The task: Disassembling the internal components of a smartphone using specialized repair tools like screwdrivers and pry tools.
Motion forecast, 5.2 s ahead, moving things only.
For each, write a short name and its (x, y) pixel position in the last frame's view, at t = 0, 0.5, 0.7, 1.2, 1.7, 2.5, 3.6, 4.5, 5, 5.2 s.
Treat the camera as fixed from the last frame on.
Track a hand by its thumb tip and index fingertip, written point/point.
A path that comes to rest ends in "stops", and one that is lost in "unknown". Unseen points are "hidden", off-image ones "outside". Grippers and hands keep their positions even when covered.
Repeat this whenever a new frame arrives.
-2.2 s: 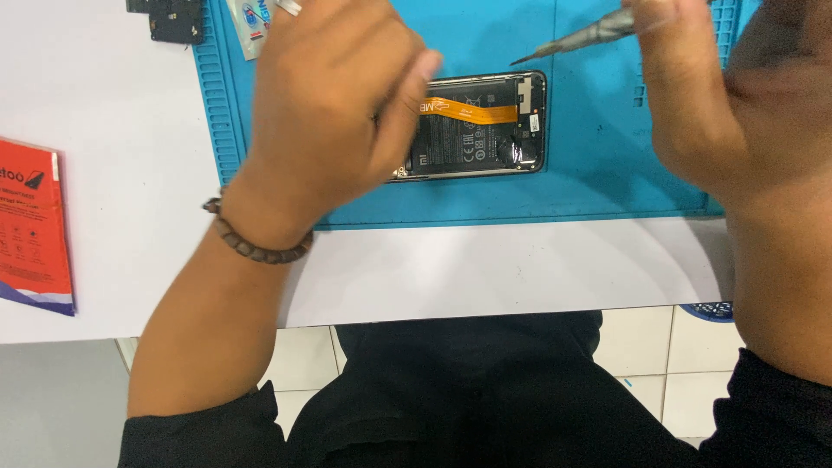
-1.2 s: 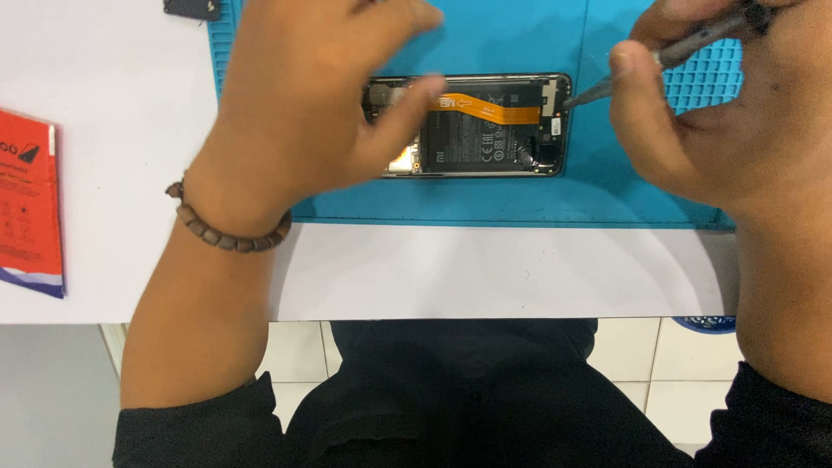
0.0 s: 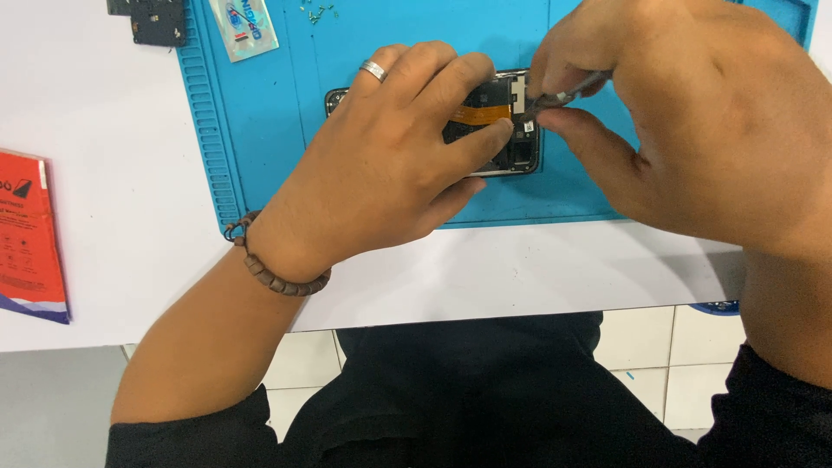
silver precision screwdriver: (572, 94) (581, 74) (584, 65) (580, 74) (584, 70) (572, 80) (580, 80) (623, 52) (614, 58) (610, 60)
left hand: (482, 169)/(502, 126) (489, 160)/(505, 128) (482, 166)/(501, 128) (483, 160)/(497, 130) (484, 164)/(506, 125) (483, 165)/(506, 126) (487, 168)/(504, 129) (500, 147)/(493, 110) outside/(296, 13) unknown
right hand: (548, 93)/(559, 70) (565, 93)/(573, 60) (520, 101)/(591, 42) (514, 107)/(586, 51) (514, 102)/(596, 54) (552, 107)/(569, 54) (536, 83)/(584, 73) (578, 75)/(642, 19) unknown

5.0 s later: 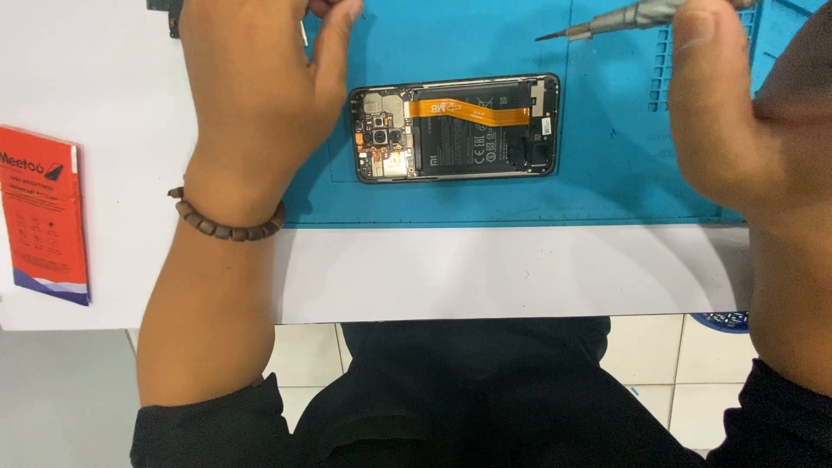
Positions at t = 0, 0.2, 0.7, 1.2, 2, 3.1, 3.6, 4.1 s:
silver precision screwdriver: (640, 64) (636, 66) (628, 71) (629, 65) (597, 102) (597, 96) stops

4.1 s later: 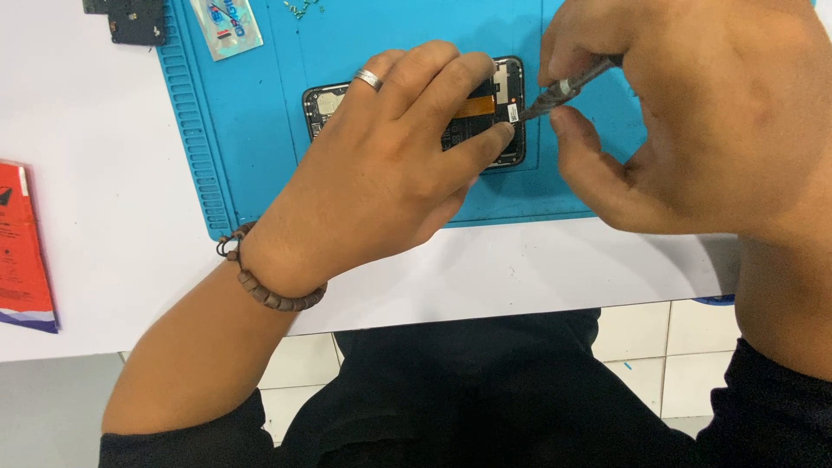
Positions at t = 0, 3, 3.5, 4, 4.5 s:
silver precision screwdriver: (569, 86) hidden hidden hidden (590, 56)
left hand: (467, 138)/(502, 123) outside/(295, 22) (460, 180)/(466, 81) (459, 180)/(465, 88) (460, 173)/(461, 91)

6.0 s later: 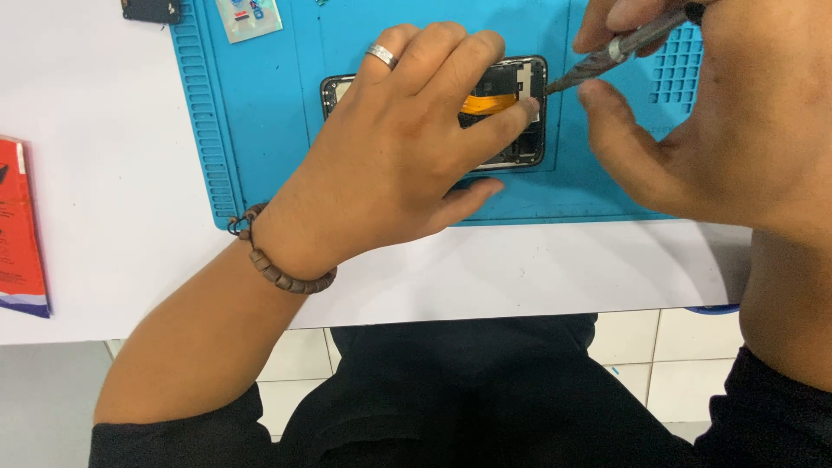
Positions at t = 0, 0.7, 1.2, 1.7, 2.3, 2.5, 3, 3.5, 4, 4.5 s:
opened smartphone with orange flex cable: (442, 120) (438, 119) (442, 121) (438, 120) (436, 119) (437, 120) (440, 119) (423, 127) stops
silver precision screwdriver: (621, 48) (633, 42) (634, 50) (620, 63) (617, 53) (621, 55) (622, 52) (636, 21) (630, 4) (602, 34)
left hand: (491, 180)/(519, 107) (493, 180)/(514, 106) (502, 173)/(507, 115) (497, 170)/(516, 106) (496, 167)/(528, 100) (495, 169)/(516, 100) (508, 167)/(508, 85) (470, 101)/(458, 117) (435, 70)/(424, 78) unknown
right hand: (592, 78)/(627, 31) (580, 44)/(658, 35) (591, 43)/(656, 27) (593, 67)/(640, 60) (565, 76)/(645, 28) (561, 68)/(646, 36) (598, 66)/(634, 31) (662, 19)/outside outside/(663, 21) unknown

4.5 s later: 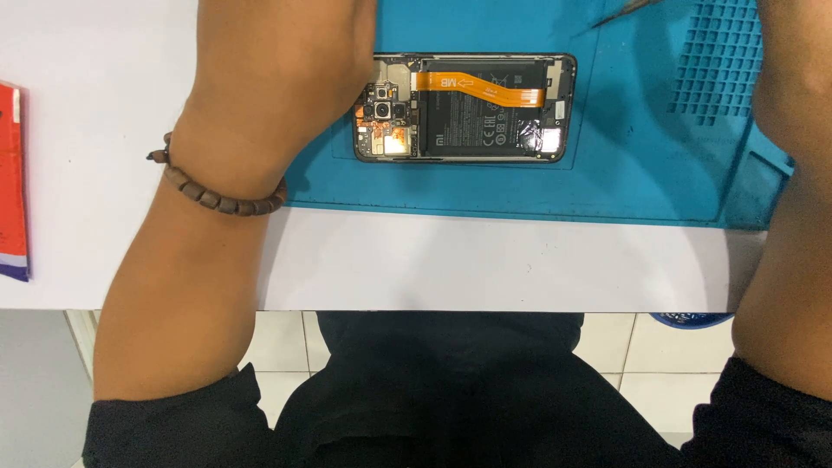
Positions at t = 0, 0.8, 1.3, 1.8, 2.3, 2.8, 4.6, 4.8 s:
opened smartphone with orange flex cable: (464, 108) (477, 108) (527, 3) (361, 48) (401, 66) (425, 71) (352, 69) (355, 63)
silver precision screwdriver: (638, 42) (593, 83) (714, 43) (619, 185) (580, 207) (562, 209) hidden (690, 49)
small black and silver speaker module: (556, 88) (556, 88) (654, 37) (530, 125) (514, 182) hidden hidden (591, 21)

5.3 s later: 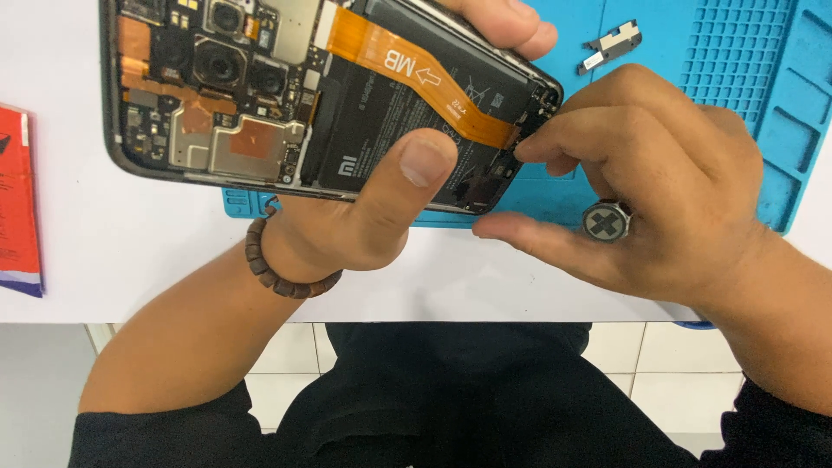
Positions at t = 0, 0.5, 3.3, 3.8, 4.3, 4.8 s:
opened smartphone with orange flex cable: (331, 97) (342, 101) (462, 131) (525, 145) (529, 149) (536, 155)
silver precision screwdriver: (606, 221) (619, 204) outside hidden hidden hidden
left hand: (454, 147)/(482, 58) (434, 141)/(423, 76) (389, 153)/(554, 10) (490, 174)/(580, 124) (514, 184)/(581, 153) (518, 184)/(582, 168)
right hand: (475, 218)/(540, 146) (493, 233)/(551, 144) outside (571, 92)/(583, 82) (567, 100)/(583, 87) (564, 114)/(592, 94)

